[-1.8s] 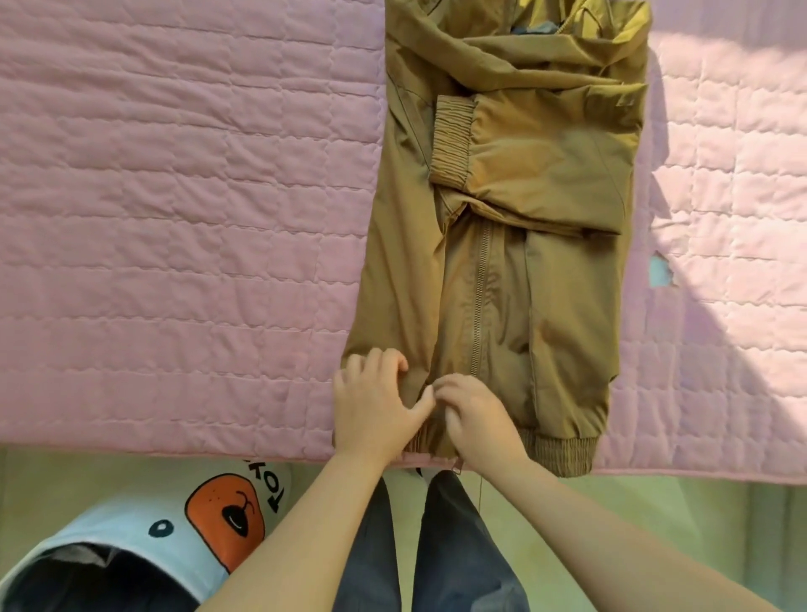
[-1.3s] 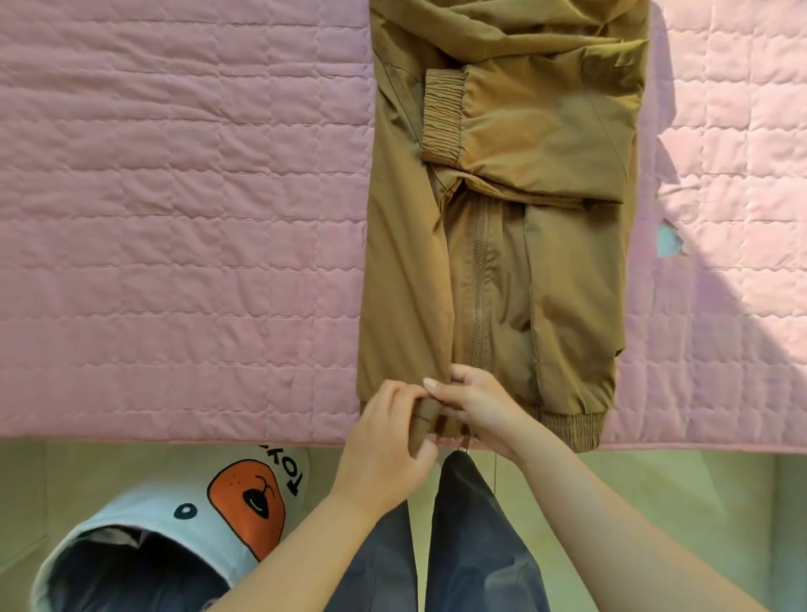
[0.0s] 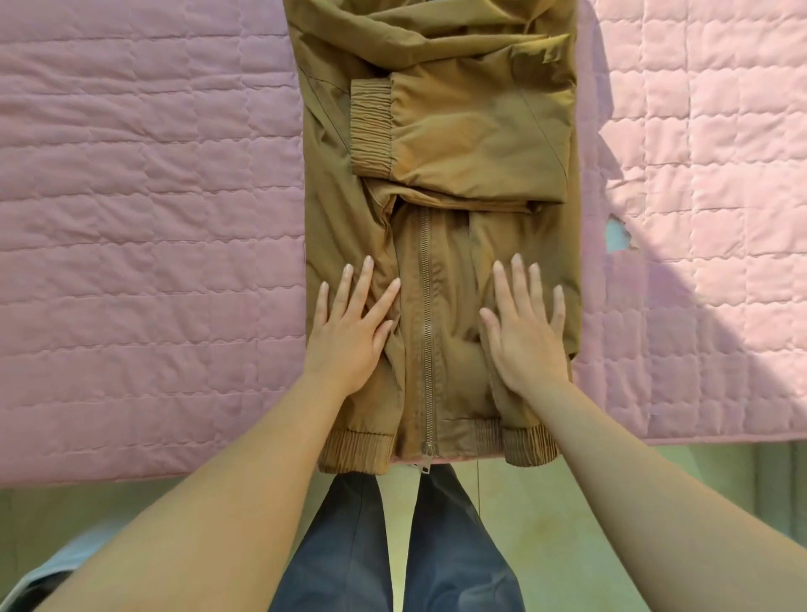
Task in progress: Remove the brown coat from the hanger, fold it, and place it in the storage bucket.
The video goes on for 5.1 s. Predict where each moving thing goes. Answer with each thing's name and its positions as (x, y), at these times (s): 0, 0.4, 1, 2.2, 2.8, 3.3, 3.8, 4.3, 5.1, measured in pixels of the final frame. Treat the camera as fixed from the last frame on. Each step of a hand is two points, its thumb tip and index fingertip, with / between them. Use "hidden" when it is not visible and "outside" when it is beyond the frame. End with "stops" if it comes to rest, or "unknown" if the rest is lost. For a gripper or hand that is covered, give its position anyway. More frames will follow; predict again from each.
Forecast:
brown coat: (439, 208) (440, 205) (439, 206) (441, 133) (438, 133) (439, 128) (439, 276) (436, 190) (437, 196)
left hand: (387, 318)/(391, 275) (342, 368)/(369, 337) (343, 366)/(371, 320) (288, 233)/(288, 187) (289, 243)/(354, 194) (300, 235)/(338, 196) (284, 348)/(323, 345) (314, 137)/(307, 160) (323, 95)/(322, 96)
right hand: (488, 307)/(504, 262) (498, 371)/(479, 335) (556, 360)/(503, 319) (601, 228)/(606, 192) (573, 229)/(531, 193) (571, 219)/(528, 199) (574, 372)/(568, 340) (542, 149)/(552, 155) (520, 101)/(523, 112)

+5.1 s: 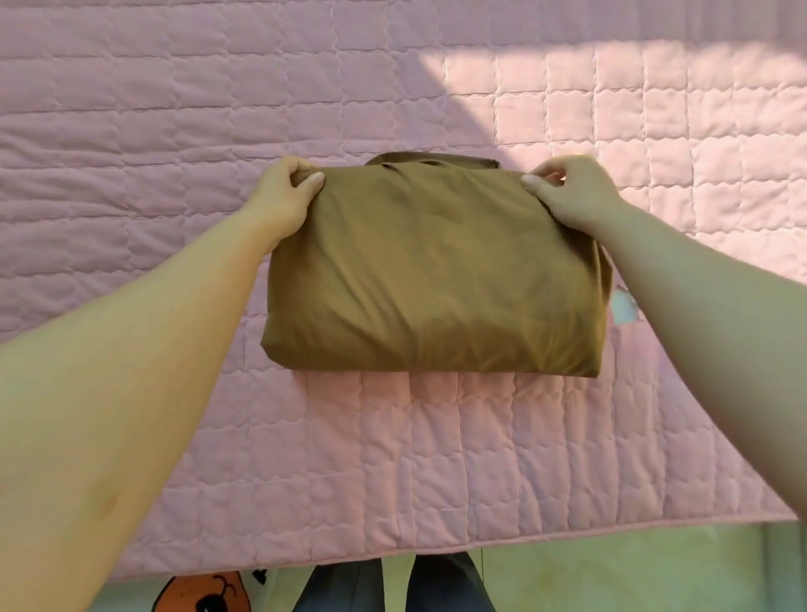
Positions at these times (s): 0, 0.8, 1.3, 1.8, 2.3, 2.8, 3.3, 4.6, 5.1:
brown coat: (438, 268) (440, 262) (436, 265) (438, 268) (376, 369) outside outside outside (201, 558)
left hand: (318, 171)/(317, 169) (311, 133)/(291, 97) (362, 246)/(348, 200) (313, 229)/(305, 264) (213, 396)/(258, 406) outside outside outside outside
right hand: (522, 177)/(525, 183) (570, 128)/(565, 117) (502, 238)/(540, 191) (540, 233)/(556, 249) (477, 289)/(484, 322) (235, 509)/(298, 482) outside (127, 581)/(150, 551) (154, 513)/(194, 465)

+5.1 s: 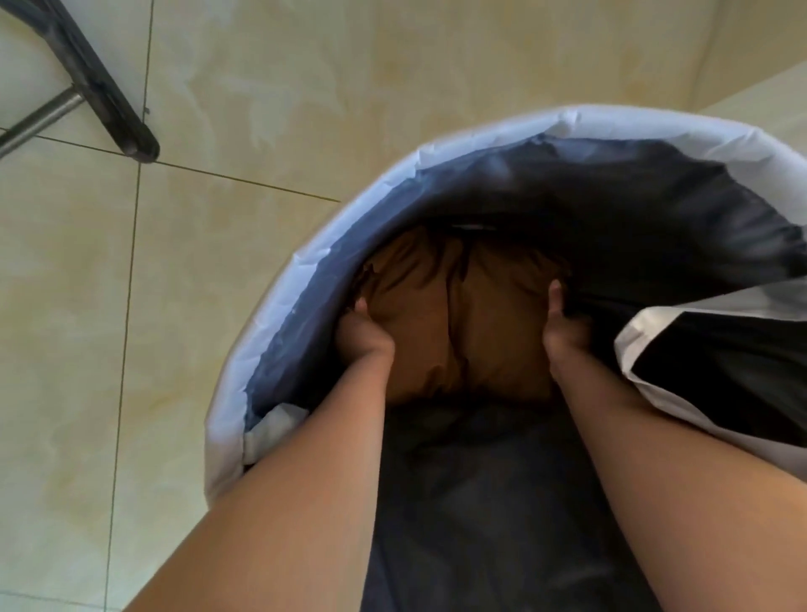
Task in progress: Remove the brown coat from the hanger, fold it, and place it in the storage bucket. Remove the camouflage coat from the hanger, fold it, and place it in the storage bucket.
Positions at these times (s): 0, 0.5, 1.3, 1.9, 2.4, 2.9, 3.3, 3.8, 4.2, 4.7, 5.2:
brown coat: (456, 315) (462, 314) (452, 321) (459, 439) stops
left hand: (352, 303)/(348, 312) (408, 355)/(423, 261) (375, 334)/(362, 285) unknown
right hand: (563, 278)/(568, 307) (492, 380)/(477, 281) (513, 350)/(521, 301) unknown

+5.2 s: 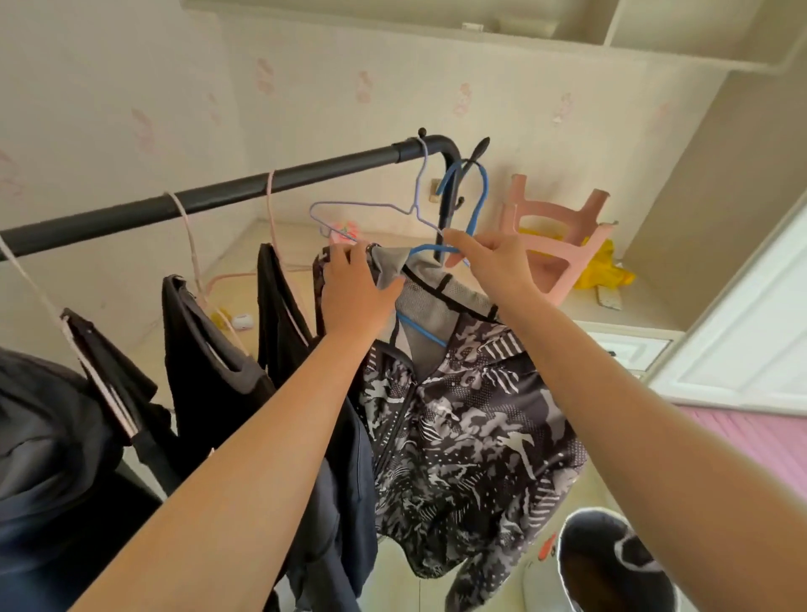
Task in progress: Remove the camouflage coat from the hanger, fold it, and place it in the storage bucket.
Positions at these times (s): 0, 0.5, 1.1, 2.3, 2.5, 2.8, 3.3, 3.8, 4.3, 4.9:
camouflage hooded coat: (454, 423) (491, 447) (477, 436) (419, 455) (425, 452) (421, 452) (443, 498) outside outside outside
blue hanger: (448, 284) (514, 342) (531, 353) (415, 269) (390, 271) (384, 285) (371, 282) (371, 282) (371, 282) hidden
left hand: (400, 275)/(365, 247) (415, 309)/(417, 322) (391, 306)/(393, 318) (362, 326)/(360, 339) (361, 326)/(364, 336) (354, 331)/(362, 343) (411, 383)/(407, 393) (566, 513)/(577, 532) outside outside
right hand: (449, 226)/(446, 263) (543, 307)/(563, 332) (581, 332)/(595, 352) (401, 211)/(388, 212) (370, 217)/(365, 219) (382, 241)/(365, 242) (464, 328)/(445, 319) outside outside outside

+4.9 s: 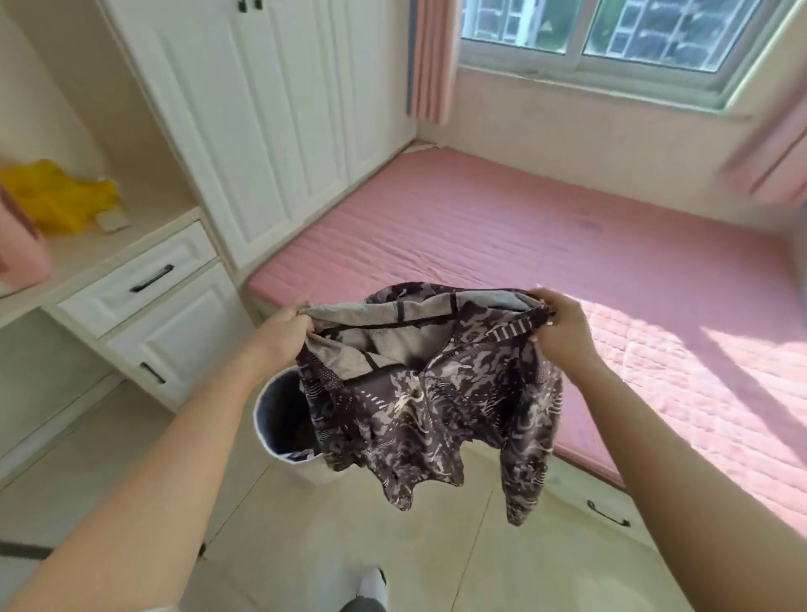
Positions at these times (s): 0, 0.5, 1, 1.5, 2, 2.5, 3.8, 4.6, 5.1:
camouflage hooded coat: (429, 391) (473, 330) (541, 292) (578, 266) (549, 298) (547, 301) (531, 317) (529, 330) (525, 333)
left hand: (316, 321)/(322, 319) (404, 297)/(400, 289) (483, 200)/(490, 194) (525, 202)/(529, 202) (515, 252)/(519, 256) (538, 249)/(542, 229) (442, 341)/(460, 337) (501, 357)/(487, 363) (574, 360)/(577, 350)
right hand: (535, 321)/(518, 299) (597, 275)/(587, 258) (684, 242)/(667, 232) (677, 238)/(664, 230) (620, 287)/(612, 285) (611, 262)/(617, 256) (588, 410)/(574, 389) (591, 401)/(592, 393) (633, 404)/(630, 418)

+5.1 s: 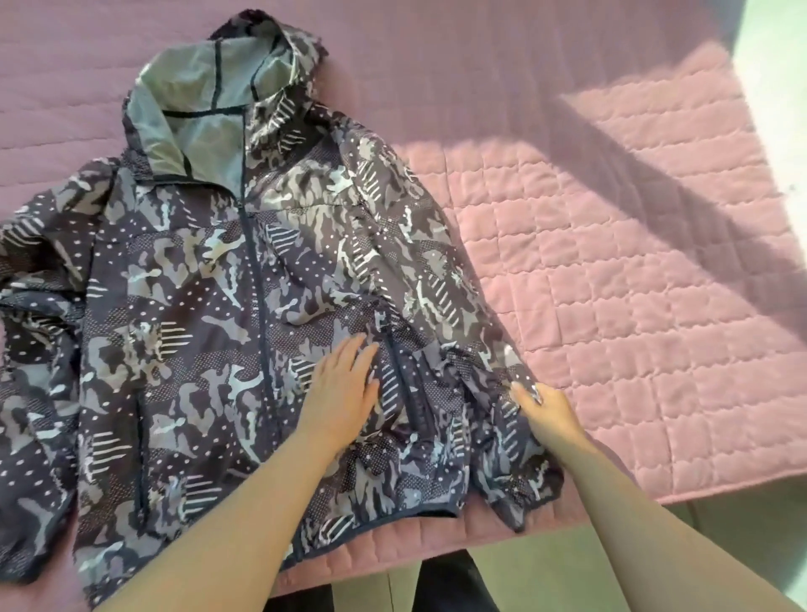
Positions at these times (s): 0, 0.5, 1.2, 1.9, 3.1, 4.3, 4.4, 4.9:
camouflage hooded coat: (258, 341) (308, 276) (369, 257) (348, 245) (231, 319) (250, 318) (251, 314) (262, 307)
left hand: (376, 372)/(373, 334) (450, 243)/(437, 208) (427, 181)/(439, 163) (488, 183)/(479, 151) (79, 207)/(121, 224) (166, 223)/(180, 184) (203, 194)/(213, 161) (190, 158)/(194, 166)
right hand: (513, 381)/(515, 402) (690, 189)/(700, 179) (699, 254)/(706, 266) (722, 251)/(711, 266) (83, 288)/(113, 276) (366, 182)/(372, 139) (372, 172)/(365, 120) (359, 112)/(375, 109)

